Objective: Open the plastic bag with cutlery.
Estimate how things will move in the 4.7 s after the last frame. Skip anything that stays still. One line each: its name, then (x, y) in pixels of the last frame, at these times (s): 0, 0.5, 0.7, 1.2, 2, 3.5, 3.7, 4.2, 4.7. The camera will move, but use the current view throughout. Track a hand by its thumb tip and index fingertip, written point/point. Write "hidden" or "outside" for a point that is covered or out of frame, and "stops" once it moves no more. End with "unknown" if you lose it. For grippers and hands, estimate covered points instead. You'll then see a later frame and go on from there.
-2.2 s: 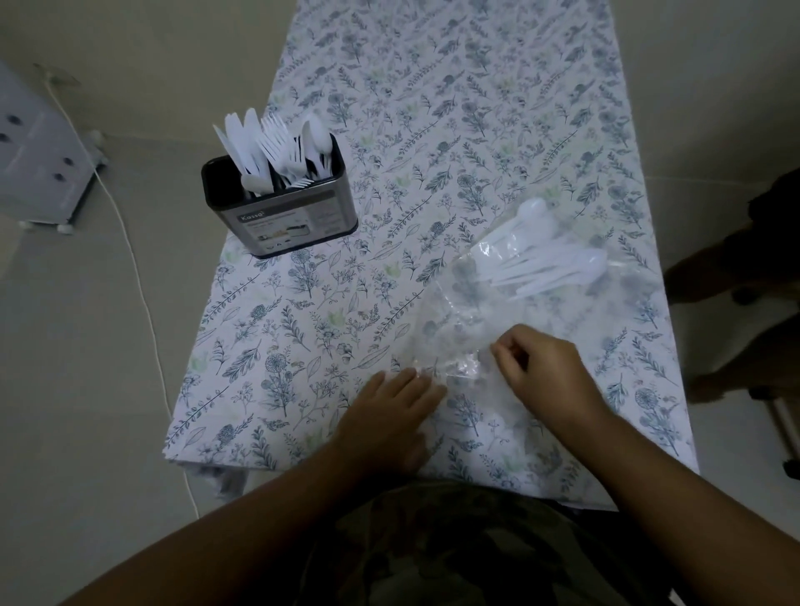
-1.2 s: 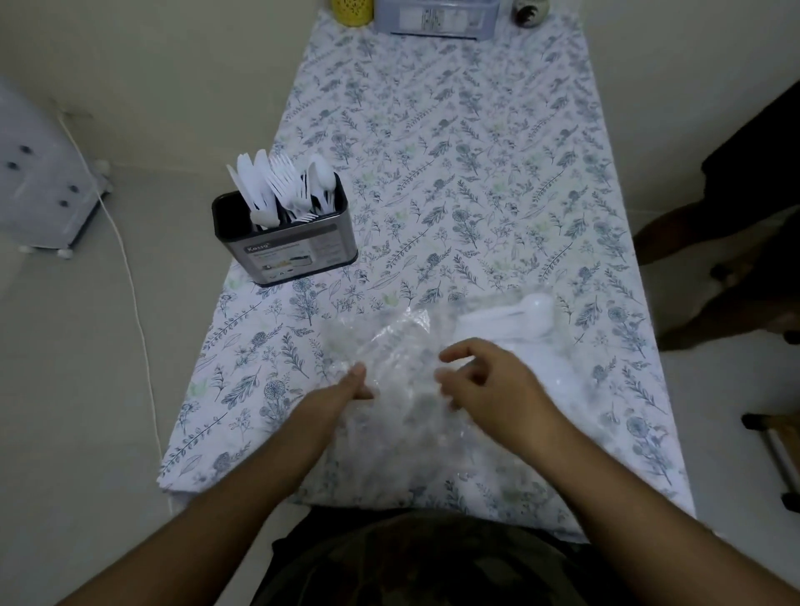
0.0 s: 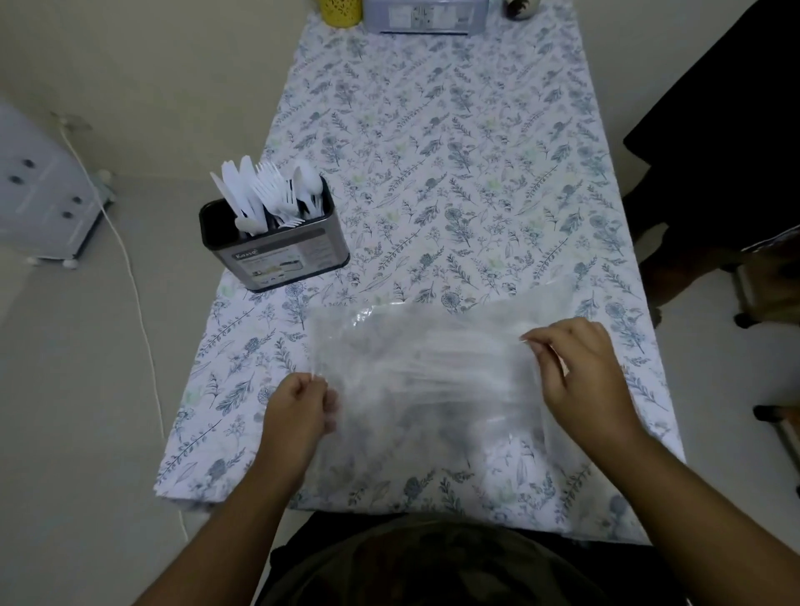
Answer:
clear plastic bag: (438, 387) (431, 392) (429, 371) (441, 387) (464, 372) (465, 377) (466, 366) stops
bunch of white plastic cutlery: (456, 369) (448, 379) (433, 359) (401, 390) (387, 381) (398, 388) (390, 383) (386, 389) (373, 399)
left hand: (320, 380)/(328, 394) (318, 376)/(319, 356) (314, 376)/(319, 366) (333, 388)/(338, 397) (325, 378)/(331, 391) (355, 355)/(349, 357) (351, 363)/(351, 375) (344, 375)/(347, 369) (329, 376)/(384, 371)
right hand: (538, 351)/(527, 344) (487, 356)/(484, 348) (487, 333)/(488, 318) (496, 341)/(483, 326) (446, 369)/(433, 360) (475, 378)/(454, 361) (457, 346)/(441, 331) (458, 356)/(432, 351) (367, 393)/(395, 391)

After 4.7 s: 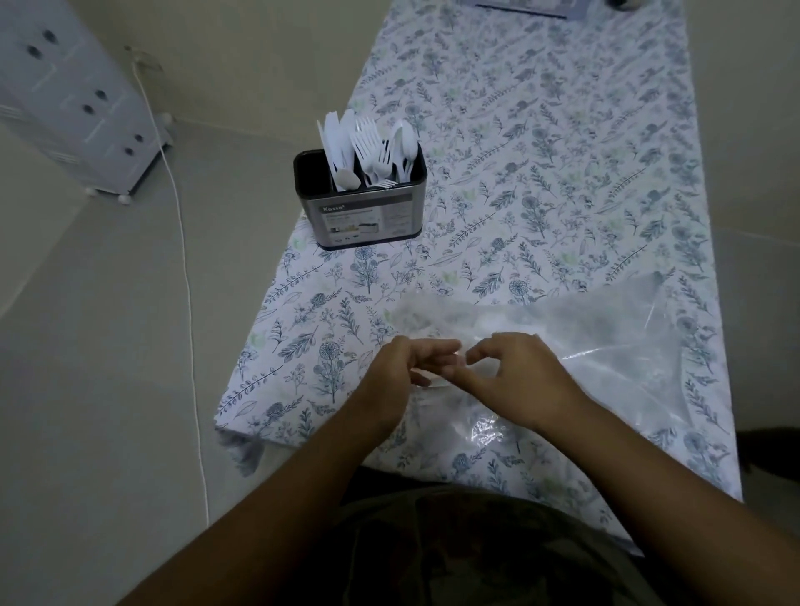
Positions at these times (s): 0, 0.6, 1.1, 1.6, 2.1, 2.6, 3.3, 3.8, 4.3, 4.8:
clear plastic bag: (550, 356) (545, 353) (552, 337) (551, 343) (564, 334) (574, 339) (570, 359) (561, 349) (599, 340) (544, 321)
bunch of white plastic cutlery: (456, 369) (477, 372) (490, 355) (459, 355) (373, 339) (391, 338) stops
left hand: (410, 340)/(460, 345) (495, 411)/(461, 347) (494, 373)/(474, 342) (435, 369)/(432, 363) (367, 376)/(357, 380) (385, 355)/(345, 322) (493, 357)/(483, 343) (439, 349)/(444, 344) (442, 360)/(454, 380) (465, 366)/(455, 340)
right hand: (443, 363)/(463, 367) (501, 345)/(486, 354) (517, 315)/(501, 325) (514, 316)/(498, 323) (522, 310)/(510, 320) (533, 319)/(527, 329) (567, 373)/(546, 326) (601, 367)/(587, 357) (614, 328)/(587, 320) (559, 361)/(570, 305)

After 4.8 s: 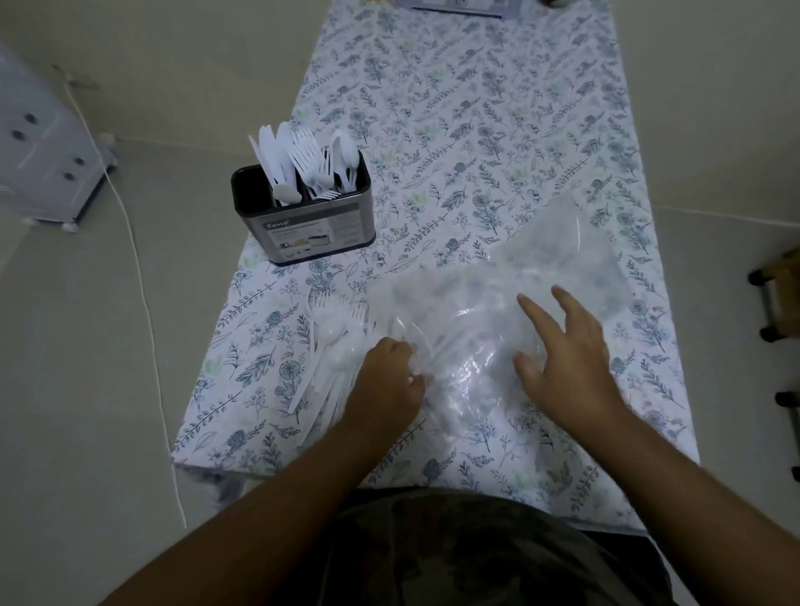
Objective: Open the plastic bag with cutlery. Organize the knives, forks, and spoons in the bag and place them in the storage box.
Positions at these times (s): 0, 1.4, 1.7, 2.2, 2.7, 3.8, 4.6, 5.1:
clear plastic bag: (500, 319) (500, 352) (503, 357) (487, 358) (489, 355) (488, 355) (518, 355) (523, 357)
left hand: (427, 371)/(416, 346) (349, 383)/(332, 388) (458, 338)/(459, 323) (435, 340)/(414, 322) (451, 248)/(449, 255) (440, 366)/(446, 274) (395, 376)/(375, 364) (435, 378)/(417, 374)
right hand: (518, 357)/(522, 300) (504, 431)/(504, 366) (521, 428)/(493, 384) (502, 415)/(505, 353) (480, 440)/(488, 362) (439, 422)/(435, 350) (444, 424)/(437, 370) (418, 331)/(418, 350)

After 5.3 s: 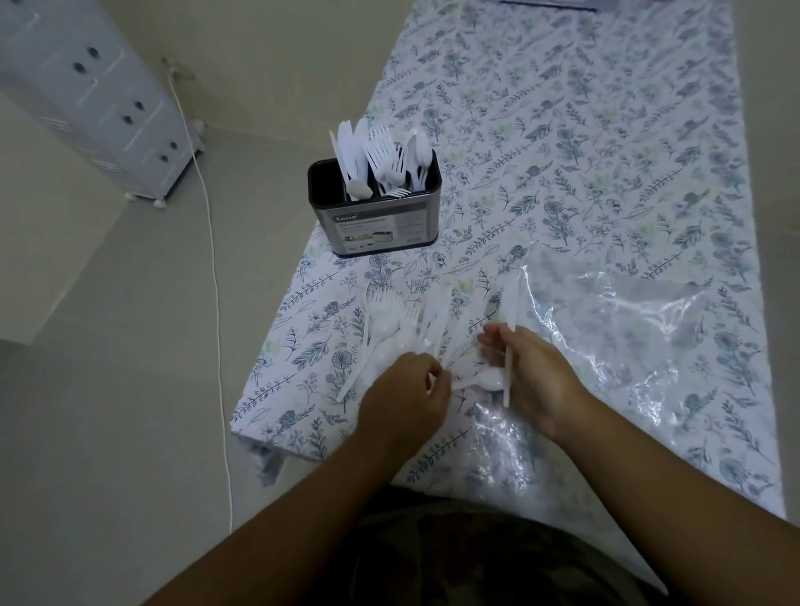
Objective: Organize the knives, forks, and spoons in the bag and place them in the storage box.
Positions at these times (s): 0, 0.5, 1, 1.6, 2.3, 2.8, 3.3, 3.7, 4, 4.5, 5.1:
bunch of white plastic cutlery: (400, 335) (400, 335) (403, 341) (408, 365) (419, 366) (423, 361) (428, 361) (428, 359) (428, 357) (430, 359) (415, 345)
bunch of white plastic knives: (509, 344) (518, 369) (493, 372) (504, 381) (517, 384) (512, 384) (519, 382) (517, 382) (502, 377) (516, 391) (504, 385)
left hand: (453, 369)/(444, 377) (444, 354)/(432, 367) (392, 350)/(390, 329) (372, 342)/(371, 350) (405, 345)/(401, 326) (428, 356)/(406, 339) (392, 337)/(394, 334) (414, 335)/(407, 336) (442, 340)/(436, 342) (426, 340)/(415, 331) (448, 366)/(444, 374)
right hand: (498, 330)/(481, 335) (511, 351)/(491, 356) (473, 361)/(464, 371) (486, 374)/(473, 372) (497, 374)/(485, 370) (492, 375)/(481, 372) (497, 375)/(488, 374) (493, 374)/(485, 373) (473, 357)/(467, 357) (490, 366)/(485, 376) (480, 362)/(475, 358)

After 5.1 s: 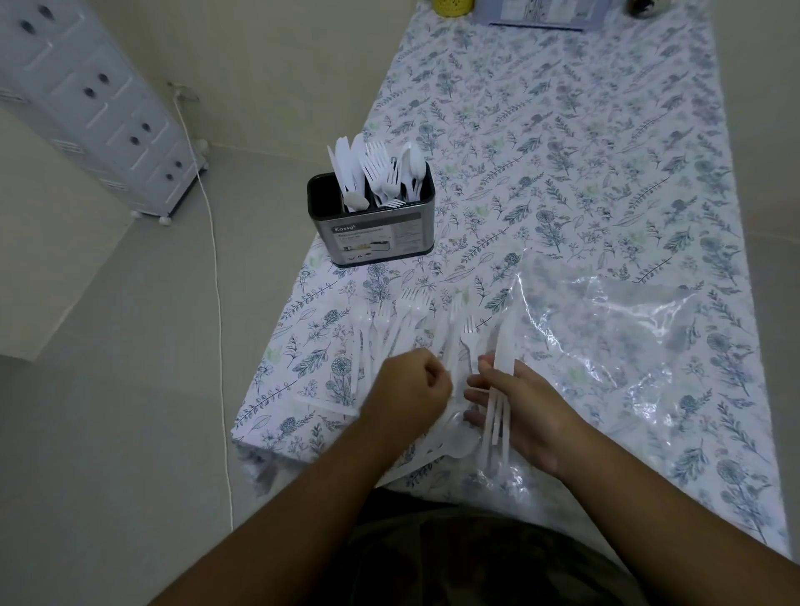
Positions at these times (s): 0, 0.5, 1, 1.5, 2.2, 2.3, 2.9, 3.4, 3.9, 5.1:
bunch of white plastic cutlery: (412, 350) (420, 355) (423, 352) (423, 355) (421, 357) (420, 357) (415, 358) (417, 362) (424, 361) (437, 367)
bunch of white plastic knives: (500, 387) (518, 397) (514, 401) (510, 399) (505, 395) (507, 396) (509, 360) (543, 352) (529, 377) (507, 367)
left hand: (445, 370)/(442, 378) (444, 371)/(430, 361) (411, 369)/(405, 371) (420, 360)/(413, 366) (409, 378)/(409, 378) (408, 375)/(406, 378) (411, 353)/(434, 367) (436, 459)/(433, 431) (435, 381)/(432, 378) (424, 298)/(414, 306)
right hand: (476, 365)/(472, 362) (504, 388)/(502, 378) (498, 387)/(489, 377) (494, 368)/(482, 374) (479, 387)/(470, 375) (481, 385)/(472, 374) (502, 331)/(499, 329) (514, 357)/(516, 358) (511, 386)/(509, 390) (481, 364)/(476, 365)

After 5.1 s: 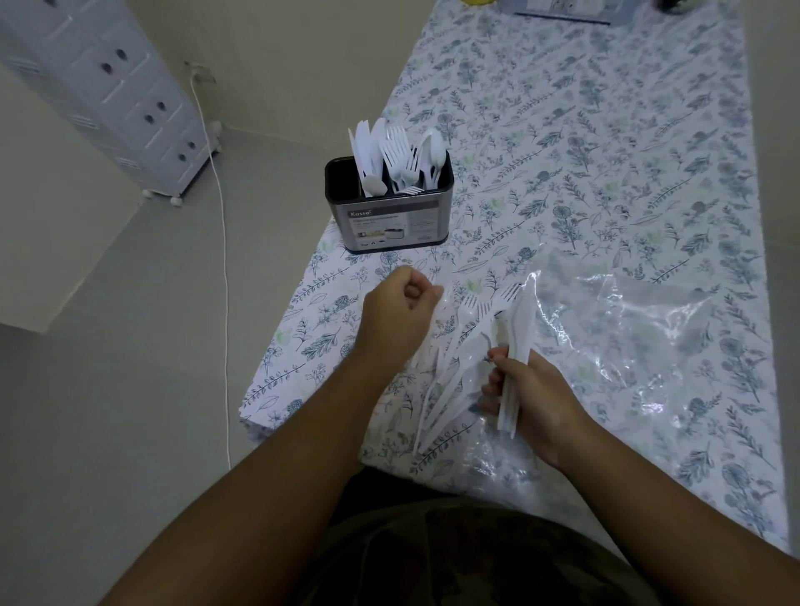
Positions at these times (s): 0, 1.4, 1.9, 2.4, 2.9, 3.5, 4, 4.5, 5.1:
bunch of white plastic cutlery: (448, 356) (449, 353) (449, 347) (448, 346) (425, 334) stops
bunch of white plastic knives: (516, 360) (553, 370) (549, 371) (555, 369) (549, 301) (504, 341) (423, 282) (324, 101) (355, 153)
left hand: (437, 287)/(427, 294) (439, 374)/(421, 325) (438, 367)/(424, 320) (472, 364)/(455, 320) (458, 288)/(478, 299) (498, 353)/(497, 327) (419, 289)/(416, 260) (322, 114)/(318, 91) (318, 171)/(317, 154)
right hand: (491, 355)/(485, 356) (524, 366)/(524, 354) (522, 357)/(525, 364) (528, 353)/(528, 353) (516, 302)/(515, 290) (507, 348)/(476, 357) (426, 285)/(421, 301) (333, 116)/(326, 122) (357, 173)/(364, 153)

